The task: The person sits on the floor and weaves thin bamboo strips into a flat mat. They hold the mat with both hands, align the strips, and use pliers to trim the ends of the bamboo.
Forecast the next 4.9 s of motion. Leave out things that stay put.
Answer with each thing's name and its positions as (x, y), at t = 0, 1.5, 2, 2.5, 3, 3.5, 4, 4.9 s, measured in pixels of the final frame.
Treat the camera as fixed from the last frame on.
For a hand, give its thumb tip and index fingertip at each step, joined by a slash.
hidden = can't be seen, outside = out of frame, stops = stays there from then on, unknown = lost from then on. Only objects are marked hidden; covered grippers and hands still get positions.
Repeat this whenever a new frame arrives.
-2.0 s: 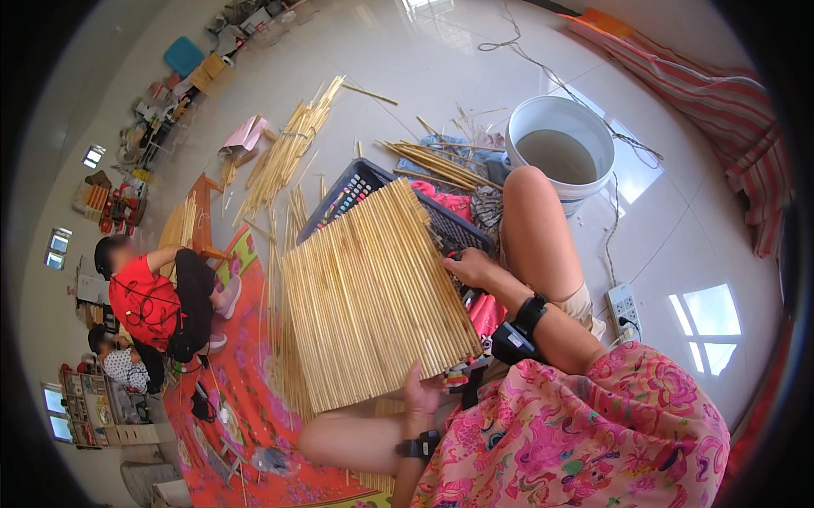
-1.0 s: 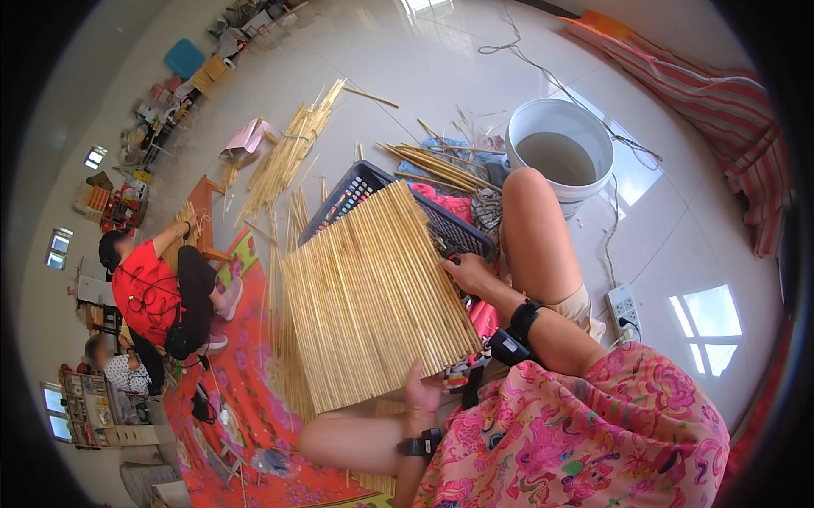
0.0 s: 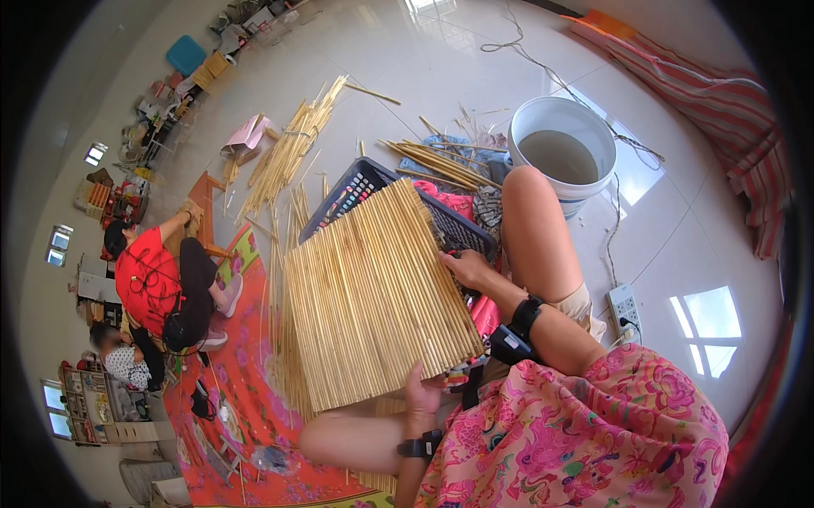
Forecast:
bamboo strip mat: (380, 300) (376, 299) (379, 299) (381, 298) (382, 295) (381, 294) (380, 294) (362, 284)
cutting pliers: (449, 251) (450, 251) (448, 244) (449, 241) (449, 240) (449, 241) (449, 243) (464, 233)
left hand: (421, 364)/(429, 351) (418, 363)/(426, 352) (421, 363)/(430, 355) (421, 360)/(427, 349) (423, 360)/(430, 350) (423, 360)/(431, 350) (417, 357)/(425, 347) (383, 368)/(391, 348)

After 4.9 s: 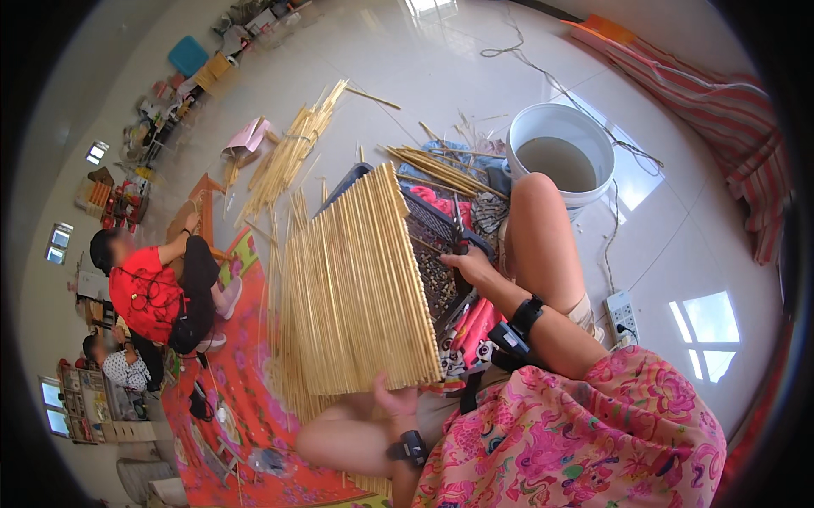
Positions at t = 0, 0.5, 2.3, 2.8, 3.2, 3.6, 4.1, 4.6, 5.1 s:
cutting pliers: (460, 240) (442, 200) (437, 250) (436, 263) (436, 259) stops
left hand: (379, 373)/(387, 354) (381, 382)/(391, 364) (383, 376)/(392, 359) (386, 375)/(393, 357) (389, 374)/(396, 356) (391, 373)/(398, 358) (394, 372)/(399, 357) stops
right hand: (443, 255)/(450, 261) (414, 220)/(421, 222) (431, 264)/(434, 285) (425, 266)/(443, 262) (426, 261)/(444, 277) (426, 260)/(445, 274) (431, 263)/(453, 280) (432, 256)/(451, 275) (427, 255)/(443, 273)

